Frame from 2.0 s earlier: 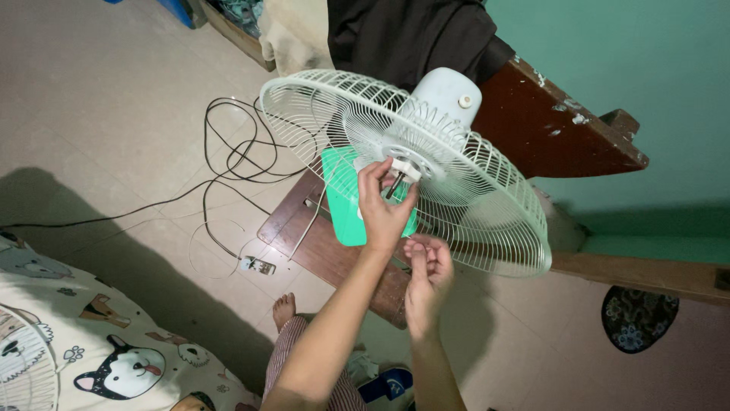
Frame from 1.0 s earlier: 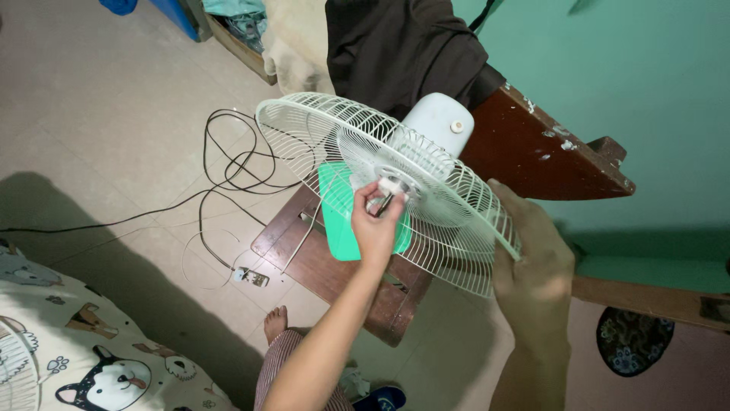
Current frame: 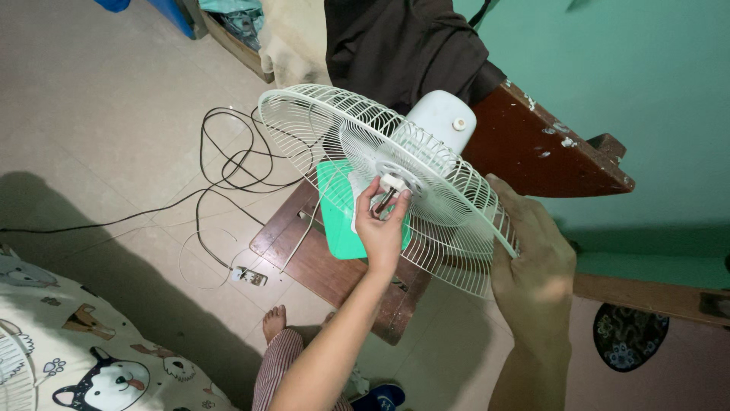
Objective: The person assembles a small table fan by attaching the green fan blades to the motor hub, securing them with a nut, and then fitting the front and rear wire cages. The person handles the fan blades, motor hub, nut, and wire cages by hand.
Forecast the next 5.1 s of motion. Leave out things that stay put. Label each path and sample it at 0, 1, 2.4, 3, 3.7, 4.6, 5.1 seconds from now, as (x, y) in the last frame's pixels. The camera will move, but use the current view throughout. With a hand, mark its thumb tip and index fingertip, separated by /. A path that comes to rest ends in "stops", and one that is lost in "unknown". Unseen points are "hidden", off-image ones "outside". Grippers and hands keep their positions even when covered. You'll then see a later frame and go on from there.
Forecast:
white wire rear fan cage: (394, 183) (394, 184) (401, 178) (408, 182) (414, 178) stops
white plastic locking nut: (392, 184) (399, 189) (411, 183) (411, 180) (415, 176) (411, 182) (406, 184)
left hand: (406, 196)/(381, 177) (404, 205)/(401, 187) (423, 193)/(403, 175) (425, 190)/(402, 169) (429, 188)/(407, 157) (427, 192)/(400, 164) (426, 195)/(390, 163)
right hand: (497, 238)/(498, 180) (480, 228)/(493, 187) (519, 189)/(522, 158) (516, 168)/(508, 131) (479, 137)/(463, 115) (547, 207)/(539, 182) (556, 206)/(551, 186)

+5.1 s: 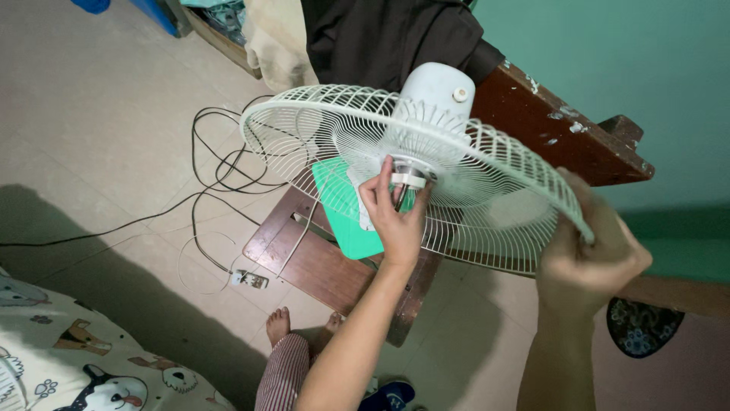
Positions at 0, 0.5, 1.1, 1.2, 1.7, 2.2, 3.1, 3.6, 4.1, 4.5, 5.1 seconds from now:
white wire rear fan cage: (411, 171) (416, 165) (411, 164) (409, 162) (416, 178) (422, 180) (419, 181) (418, 179) (423, 176) (430, 171) (423, 170)
white plastic locking nut: (408, 179) (411, 174) (408, 172) (407, 171) (409, 171) (405, 172) (394, 190) (384, 206) (353, 263) (341, 258) (340, 258)
left hand: (430, 189)/(390, 158) (430, 185)/(398, 161) (426, 182)/(391, 172) (426, 182)/(391, 171) (425, 183)/(397, 172) (422, 189)/(397, 169) (402, 228)/(376, 189) (383, 215)/(374, 196) (354, 265)/(346, 262) (341, 256)/(327, 253) (398, 196)/(408, 165)
right hand: (577, 196)/(570, 173) (573, 154)/(580, 143) (573, 176)/(574, 159) (571, 175)/(572, 160) (444, 213)/(447, 200) (423, 172)/(441, 175) (423, 176)/(449, 169) (424, 173)/(449, 165) (432, 177)/(455, 165) (437, 179)/(462, 164) (433, 162)/(451, 168)

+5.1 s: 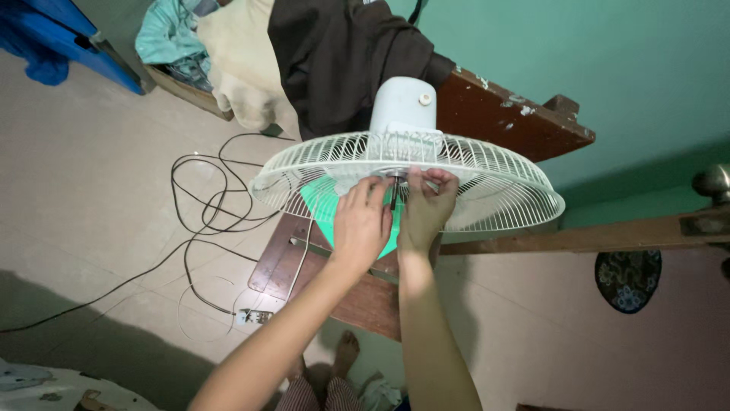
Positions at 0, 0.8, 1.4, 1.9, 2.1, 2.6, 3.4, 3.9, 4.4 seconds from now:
white wire rear fan cage: (405, 179) (395, 180) (388, 175) (388, 170) (389, 168) (402, 172) (405, 179) (402, 182) (414, 182)
left hand: (387, 207)/(392, 178) (397, 219)/(380, 166) (415, 208)/(373, 162) (413, 205)/(381, 160) (420, 210)/(381, 162) (398, 206)/(393, 159) (385, 174)/(380, 168) (380, 176)/(374, 169) (380, 178)/(382, 169)
right hand: (412, 170)/(429, 173) (520, 199)/(542, 180) (533, 147)/(517, 131) (520, 133)/(511, 117) (520, 130)/(511, 115) (439, 215)/(453, 211) (411, 185)/(420, 193) (398, 220)/(405, 221) (327, 276)/(346, 271)

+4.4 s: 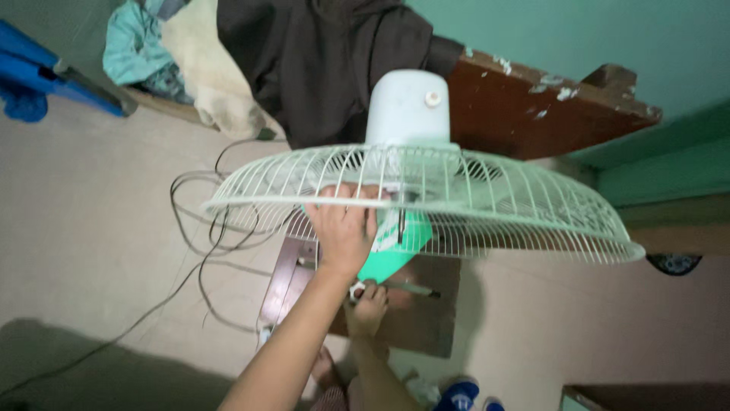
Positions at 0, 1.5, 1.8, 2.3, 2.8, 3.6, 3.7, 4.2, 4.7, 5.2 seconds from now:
white wire rear fan cage: (415, 202) (411, 202) (409, 203) (405, 205) (405, 206) (399, 201) (401, 204) (402, 203) (399, 205) (399, 209)
white plastic locking nut: (357, 291) (404, 204) stops
left hand: (375, 203)/(375, 194) (372, 203)/(376, 191) (372, 200)/(376, 193) (370, 203)/(376, 195) (367, 203)/(377, 193) (363, 201)/(371, 192) stops
right hand: (345, 294)/(364, 287) (383, 210)/(423, 206) (403, 200)/(414, 215) (380, 210)/(416, 211) (419, 209)/(398, 211) (416, 208)/(411, 217) (422, 202)/(406, 215) (391, 210)/(411, 227) (417, 212)/(408, 223) (417, 215)/(387, 218)

